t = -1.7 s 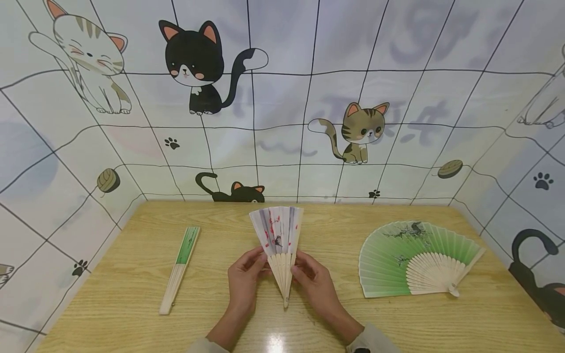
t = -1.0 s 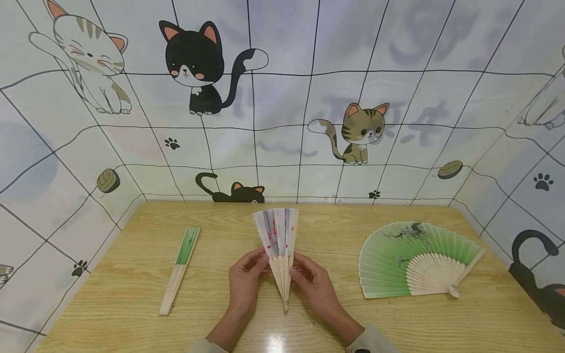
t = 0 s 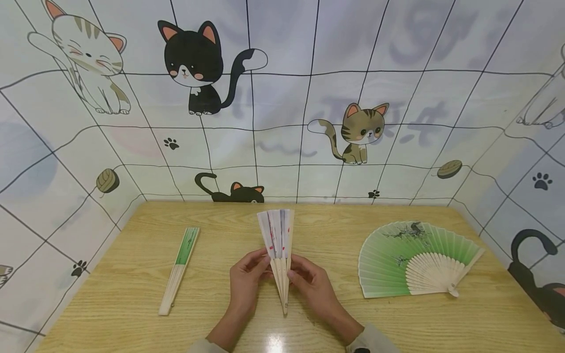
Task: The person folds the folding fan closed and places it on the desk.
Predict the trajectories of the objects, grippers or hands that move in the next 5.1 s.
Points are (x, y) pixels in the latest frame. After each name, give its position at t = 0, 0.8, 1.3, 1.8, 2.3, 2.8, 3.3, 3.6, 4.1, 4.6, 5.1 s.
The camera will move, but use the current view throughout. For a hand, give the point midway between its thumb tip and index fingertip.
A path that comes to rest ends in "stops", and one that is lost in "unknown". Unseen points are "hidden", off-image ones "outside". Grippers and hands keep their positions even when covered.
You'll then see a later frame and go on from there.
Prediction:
white folding fan with red blossoms: (279, 258) (279, 260) (279, 262) (282, 280) (280, 283) (281, 283) (273, 287) (253, 295) (228, 294) (217, 287) (212, 290)
left hand: (273, 254) (277, 256) (277, 256) (280, 259) (281, 260) (281, 260) (276, 261) (262, 257) (242, 255) (227, 260) (219, 264)
right hand: (290, 264) (288, 266) (287, 267) (289, 268) (288, 269) (289, 269) (287, 267) (273, 268) (251, 267) (236, 266) (226, 267)

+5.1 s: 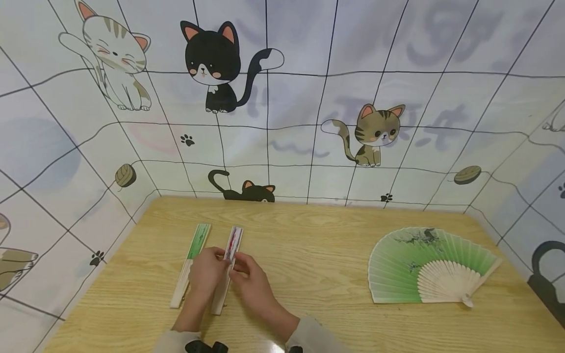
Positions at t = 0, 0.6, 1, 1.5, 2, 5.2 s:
green folding fan with dark branches: (433, 266) (433, 266) (433, 266) (433, 266) (433, 266) (410, 234)
left hand: (229, 259) (223, 256) (221, 257) (225, 253) (263, 248) (348, 277)
right hand: (236, 262) (238, 262) (240, 263) (247, 257) (302, 239) (449, 257)

